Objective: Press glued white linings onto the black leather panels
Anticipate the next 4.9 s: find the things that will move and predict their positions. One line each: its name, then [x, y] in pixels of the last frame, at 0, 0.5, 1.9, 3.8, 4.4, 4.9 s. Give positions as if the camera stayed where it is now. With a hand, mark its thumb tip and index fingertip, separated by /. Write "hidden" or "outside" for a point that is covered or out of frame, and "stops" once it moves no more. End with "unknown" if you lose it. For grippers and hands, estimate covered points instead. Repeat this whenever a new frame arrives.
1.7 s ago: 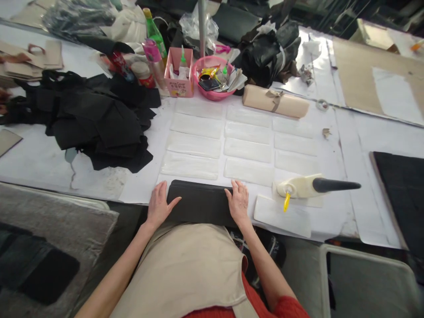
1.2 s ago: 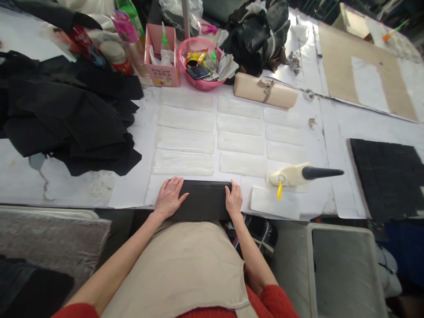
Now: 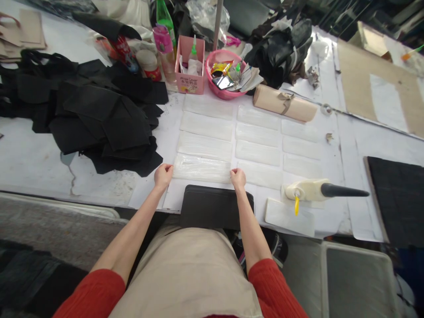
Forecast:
white lining strip: [202, 169] [201, 169] [215, 175] [218, 216] [216, 214] [217, 211]
left hand: [172, 168]/[173, 168] [174, 167]/[173, 168] [164, 169]/[160, 160] [187, 213]/[180, 214] [188, 211]/[181, 211] [186, 209]/[181, 209]
right hand: [232, 172]/[231, 172] [230, 171]/[229, 172] [270, 182]/[273, 176] [254, 219]/[253, 221] [252, 215]/[250, 217] [251, 214]/[249, 216]

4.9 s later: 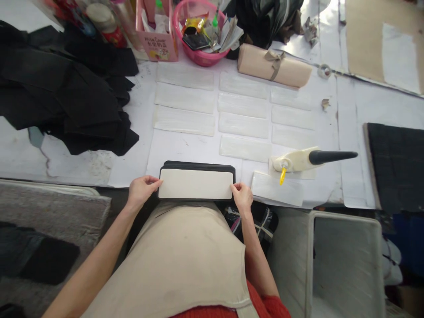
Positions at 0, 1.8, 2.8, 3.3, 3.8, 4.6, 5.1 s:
left hand: [163, 182]/[159, 183] [163, 180]/[160, 182] [161, 180]/[157, 181] [192, 179]/[196, 164] [190, 181]/[189, 163] [189, 182]/[190, 165] [185, 187]/[191, 172]
right hand: [233, 185]/[232, 188] [233, 186]/[231, 188] [235, 184]/[236, 188] [189, 173]/[190, 161] [206, 176]/[212, 162] [220, 175]/[225, 163] [220, 175]/[225, 164]

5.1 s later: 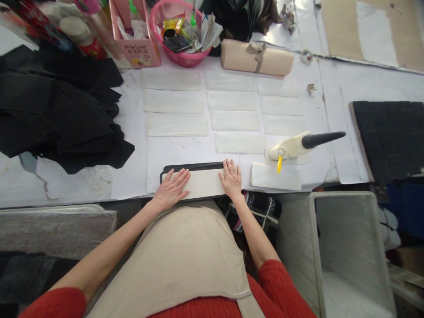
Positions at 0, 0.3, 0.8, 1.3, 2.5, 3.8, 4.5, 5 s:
left hand: [188, 189]/[192, 174] [205, 191]/[208, 173] [190, 193]/[193, 175] [198, 204]/[207, 194] [165, 195]/[160, 194] [166, 195]/[161, 196] [167, 194]/[162, 192] [164, 188]/[160, 185]

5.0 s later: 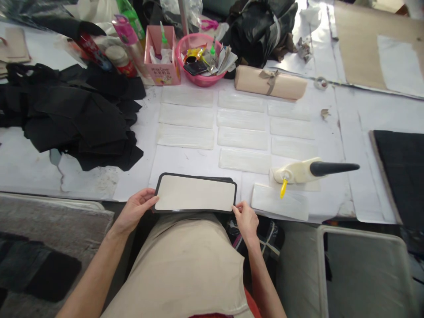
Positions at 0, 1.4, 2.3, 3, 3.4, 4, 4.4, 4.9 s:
white lining strip: [195, 193] [188, 188] [179, 168] [181, 161] stops
white lining strip: [185, 137] [185, 137] [185, 137] [185, 137] [185, 137] [184, 134] [175, 129] [180, 154]
black leather panel: [195, 193] [183, 186] [172, 166] [175, 159] [176, 164] stops
left hand: [159, 197]/[156, 193] [152, 188]/[154, 184] [142, 168]/[141, 167] [150, 161]/[148, 162] [151, 142]/[154, 140] [156, 138]/[157, 139] [141, 132]/[139, 132] [131, 163]/[132, 155]
right hand: [235, 206]/[236, 208] [224, 193]/[229, 182] [217, 160]/[218, 157] [212, 152]/[212, 149] [216, 144]/[215, 145] [211, 136]/[210, 140] [211, 131]/[215, 131] [231, 155]/[228, 148]

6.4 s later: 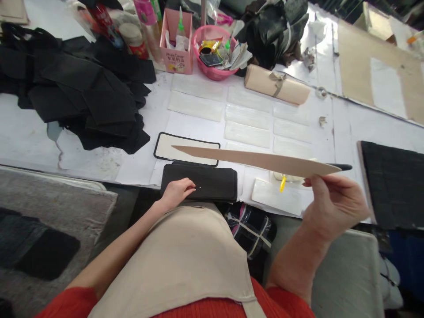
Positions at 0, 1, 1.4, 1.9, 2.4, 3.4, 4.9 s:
white lining strip: [255, 160] [276, 162] [271, 160] [239, 172] [200, 190] [192, 186] [198, 181]
left hand: [195, 189]/[194, 190] [198, 190]/[197, 191] [165, 210]/[159, 210] [142, 217]/[144, 217] [143, 196]/[147, 189] [158, 184]/[156, 186] [165, 180]/[163, 183]
right hand: [311, 173]/[321, 175] [309, 184]/[315, 183] [303, 183]/[308, 182] [271, 193]/[277, 190] [241, 214]/[247, 213] [230, 186]/[233, 189] [233, 180]/[232, 182]

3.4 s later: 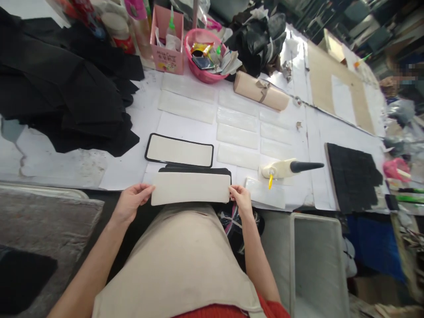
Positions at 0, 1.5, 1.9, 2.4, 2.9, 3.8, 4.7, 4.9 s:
left hand: [156, 188]/[152, 190] [161, 183]/[158, 186] [162, 183]/[159, 186] [163, 183]/[159, 186] stops

